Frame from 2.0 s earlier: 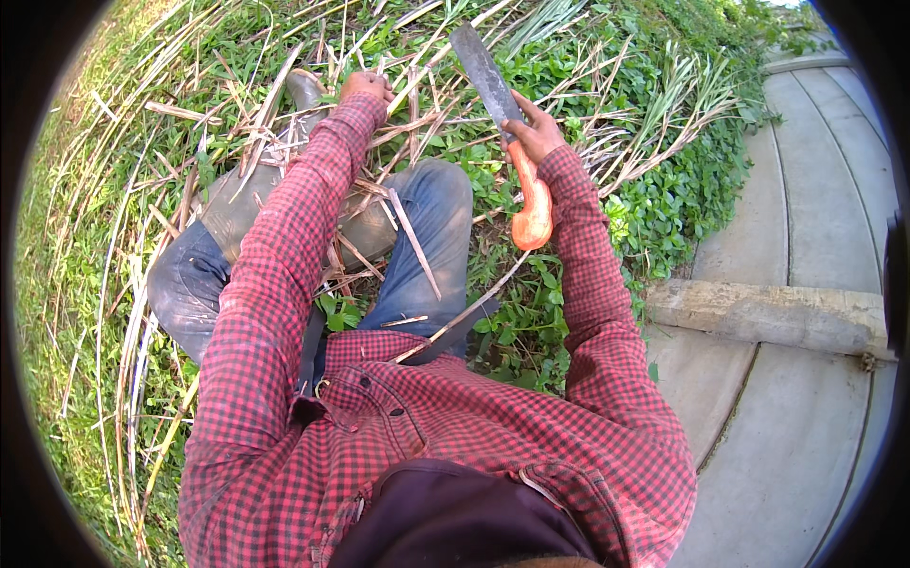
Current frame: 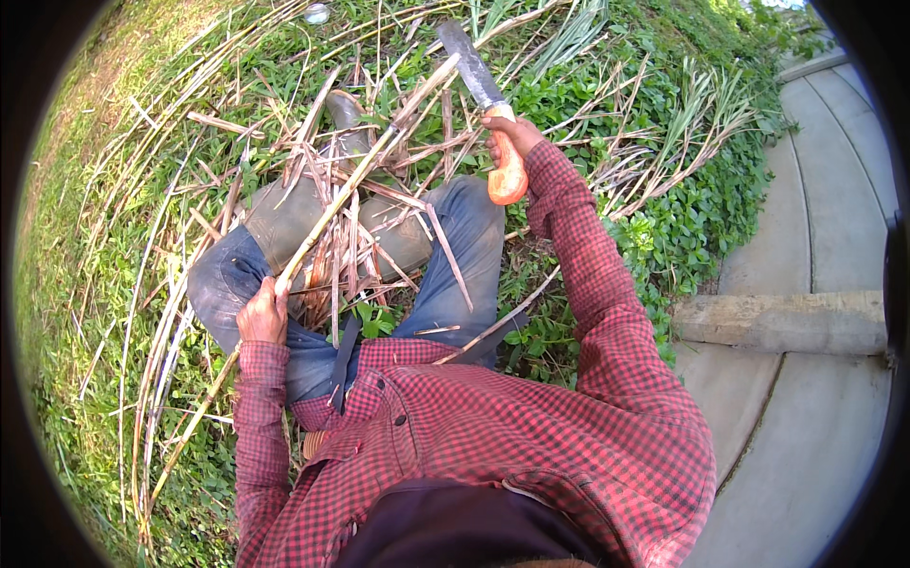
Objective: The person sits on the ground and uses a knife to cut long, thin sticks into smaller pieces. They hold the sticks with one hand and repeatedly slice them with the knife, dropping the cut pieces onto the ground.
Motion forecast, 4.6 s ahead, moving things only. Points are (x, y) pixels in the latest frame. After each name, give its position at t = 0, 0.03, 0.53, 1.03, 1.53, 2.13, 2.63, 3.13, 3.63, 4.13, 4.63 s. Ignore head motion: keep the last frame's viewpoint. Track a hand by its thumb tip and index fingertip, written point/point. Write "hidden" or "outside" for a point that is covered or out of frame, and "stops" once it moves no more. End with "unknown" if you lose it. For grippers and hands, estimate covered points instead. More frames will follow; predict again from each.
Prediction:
machete with orange handle: (492, 108) (491, 108) (463, 95) (481, 70) (552, 154) (507, 118) (501, 155) (501, 163) (531, 175) (517, 205) (514, 199)
long yellowish cane stalk: (334, 207) (335, 208) (315, 203) (273, 147) (211, 242) (158, 353) (173, 342) hidden hidden hidden hidden
left hand: (283, 283)/(271, 286) (284, 281)/(271, 285) (280, 259)/(270, 270) (235, 190)/(225, 205) (213, 253)/(201, 253) (160, 365)/(153, 372) (133, 328)/(130, 317) (152, 273)/(147, 272) (156, 308)/(150, 303) (162, 270)/(151, 251) (347, 112)/(351, 102)
right hand: (478, 128)/(480, 132) (475, 131)/(478, 134) (477, 148)/(484, 116) (513, 115)/(521, 103) (542, 193)/(549, 184) (499, 159)/(510, 147) (495, 197)/(506, 192) (492, 206)/(508, 199) (523, 213)/(542, 212) (510, 251)/(529, 240) (507, 243)/(525, 237)

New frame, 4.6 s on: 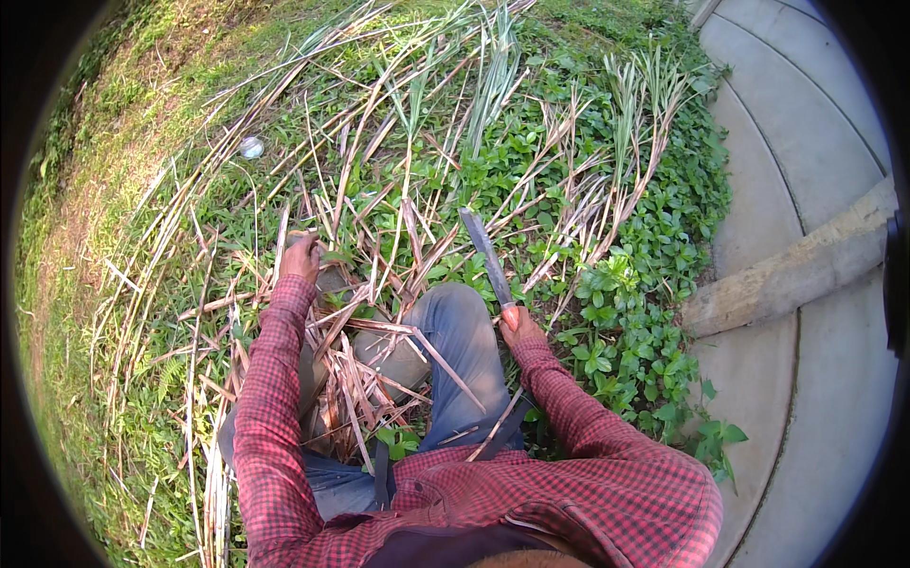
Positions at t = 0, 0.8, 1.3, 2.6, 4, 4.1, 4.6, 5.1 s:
leafy cane top with dry sheath: (363, 125) (374, 96) (477, 93) (631, 201) stops
long cane stalk with leafy tip: (327, 131) (327, 131) (327, 131) (327, 131) (398, 101) (400, 104) (253, 250) (321, 296)
left hand: (314, 250)/(315, 238) (336, 202)/(329, 205) (441, 205)/(430, 200) (251, 227)/(247, 214) (331, 177)/(319, 182) (326, 174)/(312, 181) (139, 545)/(127, 543) (216, 468)/(190, 454)

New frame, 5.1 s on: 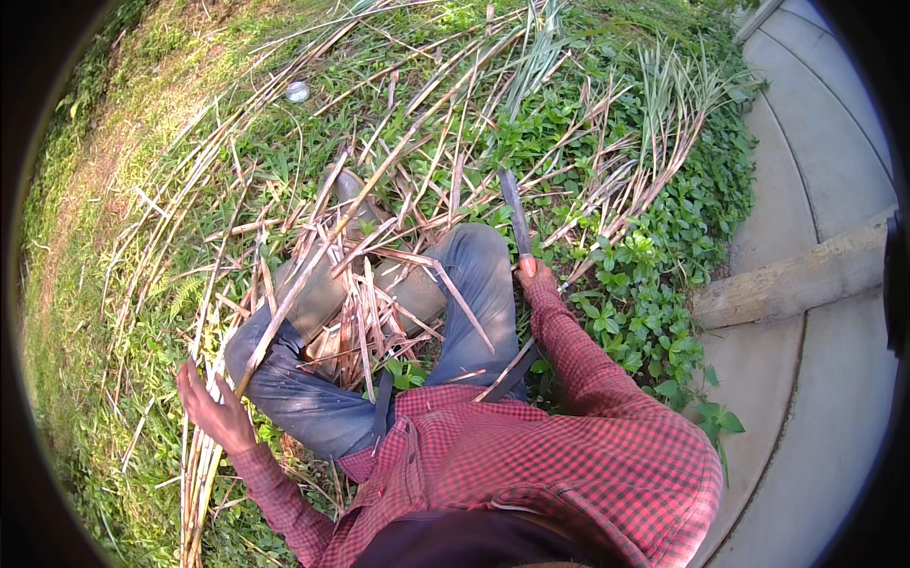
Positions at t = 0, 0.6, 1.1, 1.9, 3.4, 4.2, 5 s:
machete with orange handle: (519, 230) (515, 230) (445, 192) (399, 259) (402, 278) (399, 281) (405, 262)
long cane stalk with leafy tip: (348, 213) (332, 234) (302, 289) (270, 315) (260, 371) (282, 362) (269, 313)
left hand: (212, 379)/(189, 362) (327, 253)/(315, 259) (286, 340)/(277, 349) (276, 357)/(267, 351) (293, 343)/(285, 341) (237, 416)/(211, 404) (257, 386)/(246, 401)
right hand: (516, 275)/(531, 265) (519, 265)/(535, 256) (440, 193)/(447, 199) (404, 264)/(412, 266) (406, 296)/(413, 293) (401, 297)/(409, 303) (408, 271)/(413, 270)

